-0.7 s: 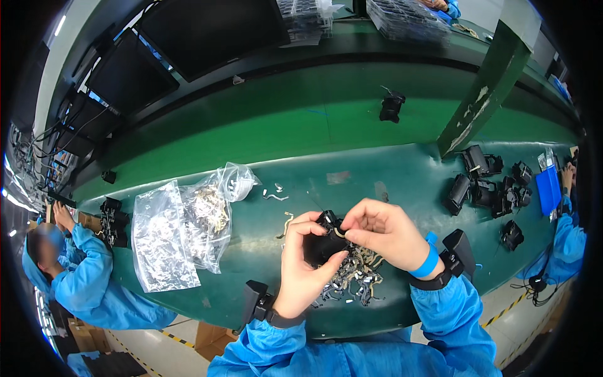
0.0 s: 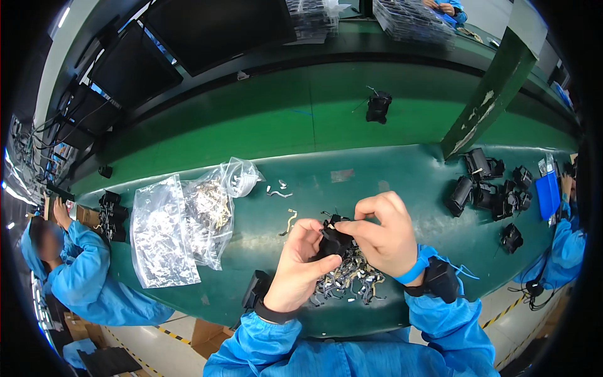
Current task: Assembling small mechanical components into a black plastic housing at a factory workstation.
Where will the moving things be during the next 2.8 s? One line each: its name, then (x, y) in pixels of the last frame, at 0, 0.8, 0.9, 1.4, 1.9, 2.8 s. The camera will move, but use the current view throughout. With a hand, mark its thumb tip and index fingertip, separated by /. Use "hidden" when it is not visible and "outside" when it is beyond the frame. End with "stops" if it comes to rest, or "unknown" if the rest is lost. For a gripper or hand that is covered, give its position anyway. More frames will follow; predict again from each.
left hand: (340, 262)/(322, 229) (321, 235)/(323, 236) (321, 235)/(324, 237) (323, 233)/(321, 234) (318, 238)/(314, 234) (309, 257)/(320, 240)
right hand: (353, 235)/(347, 224) (337, 249)/(336, 228) (338, 249)/(336, 229) (338, 251)/(339, 233) (343, 249)/(341, 231) (338, 253)/(337, 227)

